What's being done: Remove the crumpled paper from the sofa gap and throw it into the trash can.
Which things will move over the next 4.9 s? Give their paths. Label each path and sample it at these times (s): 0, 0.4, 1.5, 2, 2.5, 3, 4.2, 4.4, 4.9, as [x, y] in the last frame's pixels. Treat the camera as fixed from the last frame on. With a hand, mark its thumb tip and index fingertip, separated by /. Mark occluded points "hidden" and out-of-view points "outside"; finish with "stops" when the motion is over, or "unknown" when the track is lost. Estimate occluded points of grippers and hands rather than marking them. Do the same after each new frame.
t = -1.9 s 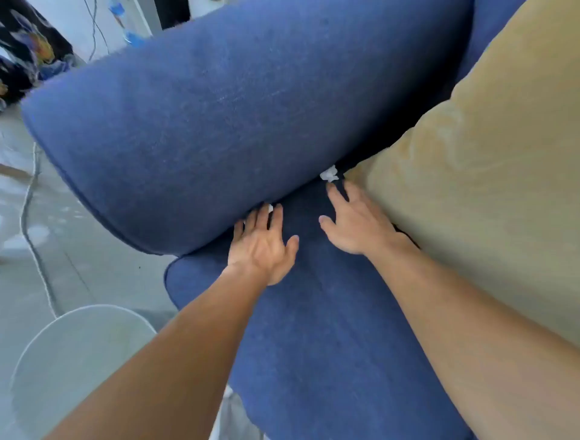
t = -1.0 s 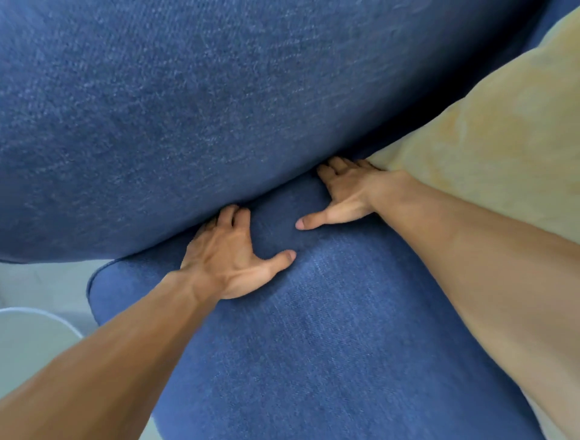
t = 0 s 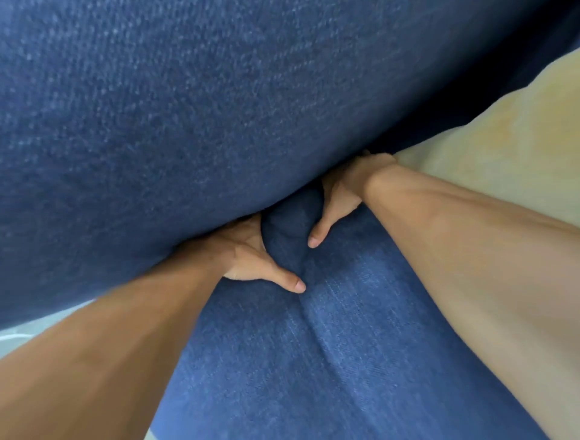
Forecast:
crumpled white paper: hidden hidden hidden hidden hidden outside [110, 360] stops
left hand: [312, 292]/[283, 215] [295, 284]/[246, 252] unknown
right hand: [310, 245]/[320, 178] [315, 238]/[327, 188] unknown

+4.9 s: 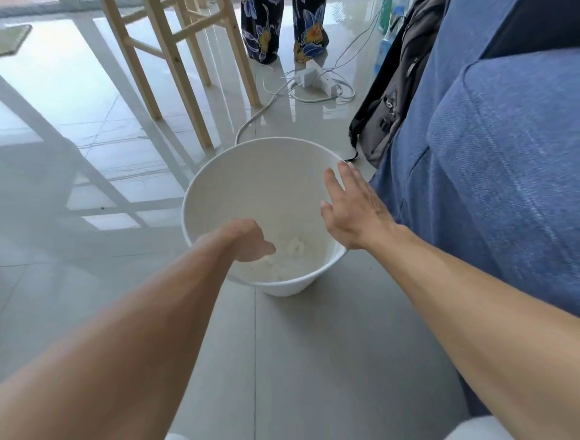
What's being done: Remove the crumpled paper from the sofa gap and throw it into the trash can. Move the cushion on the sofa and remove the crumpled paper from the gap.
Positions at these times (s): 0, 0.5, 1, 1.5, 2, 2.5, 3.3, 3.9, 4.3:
left hand: [271, 248]/[256, 243] [257, 187]/[241, 178] [248, 54]/[211, 21] unknown
right hand: [323, 197]/[329, 164] [324, 173]/[333, 140] [352, 48]/outside unknown

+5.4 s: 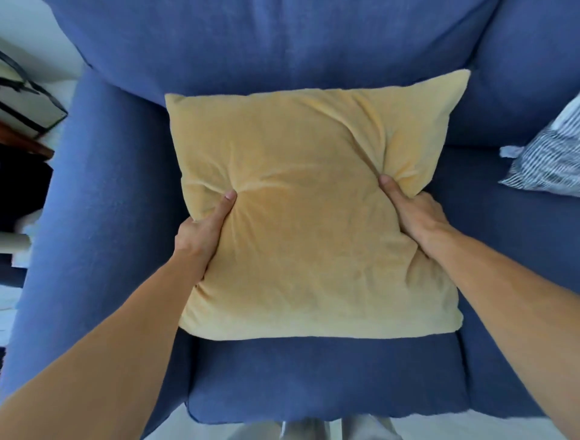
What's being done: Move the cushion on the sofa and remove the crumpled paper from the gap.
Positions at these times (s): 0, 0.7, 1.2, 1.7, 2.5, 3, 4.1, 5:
yellow cushion: [313, 218] [320, 295] [323, 282] stops
crumpled white paper: hidden [277, 165] [277, 165] [277, 165] hidden hidden [285, 150] hidden
crumpled white paper: hidden [353, 157] [353, 157] [353, 157] hidden hidden [384, 136] hidden
left hand: [232, 186]/[216, 213] [241, 256]/[215, 269] [249, 193]/[222, 178] [296, 170]/[281, 163] [304, 185]/[282, 161] [305, 189]/[285, 175] [283, 148]/[284, 156] unknown
right hand: [385, 169]/[397, 199] [382, 238]/[398, 263] [376, 173]/[399, 155] [345, 163]/[353, 148] [334, 189]/[339, 154] [333, 190]/[334, 167] [392, 132]/[379, 135] unknown

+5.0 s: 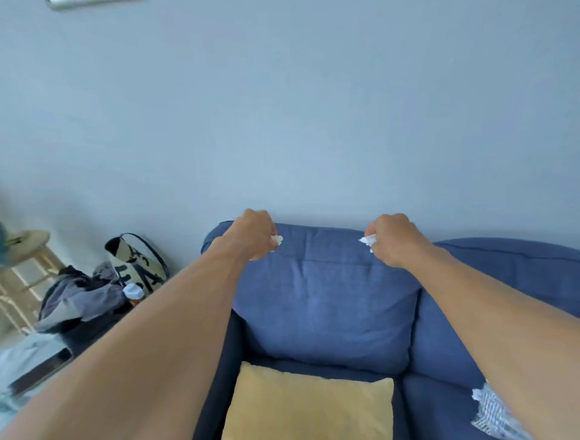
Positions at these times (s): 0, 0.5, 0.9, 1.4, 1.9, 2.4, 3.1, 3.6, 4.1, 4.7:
crumpled white paper: [276, 240] [83, 297] hidden hidden hidden hidden hidden hidden hidden outside
crumpled white paper: [368, 240] [261, 217] outside hidden outside outside outside outside stops
left hand: [275, 238]/[271, 248] [71, 284]/[54, 302] unknown
right hand: [385, 245]/[378, 251] [273, 213]/[288, 231] unknown

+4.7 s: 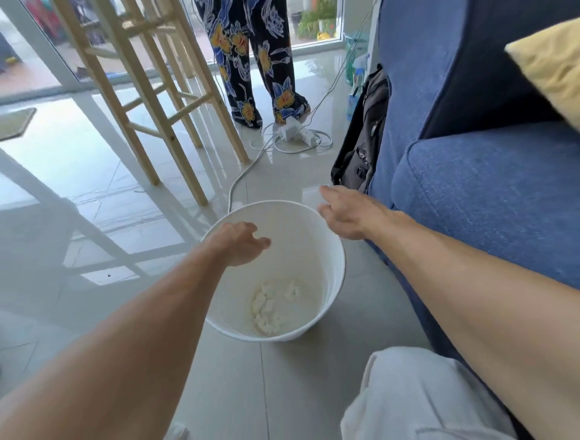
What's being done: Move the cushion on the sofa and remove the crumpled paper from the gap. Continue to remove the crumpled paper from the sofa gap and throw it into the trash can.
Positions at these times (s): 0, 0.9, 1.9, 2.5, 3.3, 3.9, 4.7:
left hand: [270, 235]/[256, 224] outside unknown
right hand: [321, 202]/[325, 199] outside unknown

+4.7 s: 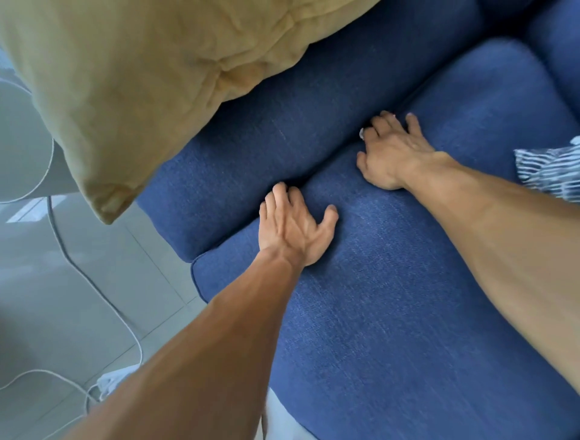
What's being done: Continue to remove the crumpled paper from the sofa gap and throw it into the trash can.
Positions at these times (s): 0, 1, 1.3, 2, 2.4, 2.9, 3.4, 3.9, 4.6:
crumpled white paper: [362, 133] [358, 140] [396, 98] hidden hidden hidden hidden hidden hidden
left hand: [332, 203]/[298, 197] [340, 209]/[306, 188] [309, 200]/[301, 193] unknown
right hand: [361, 150]/[369, 128] [345, 144]/[361, 134] [393, 133]/[379, 132] unknown

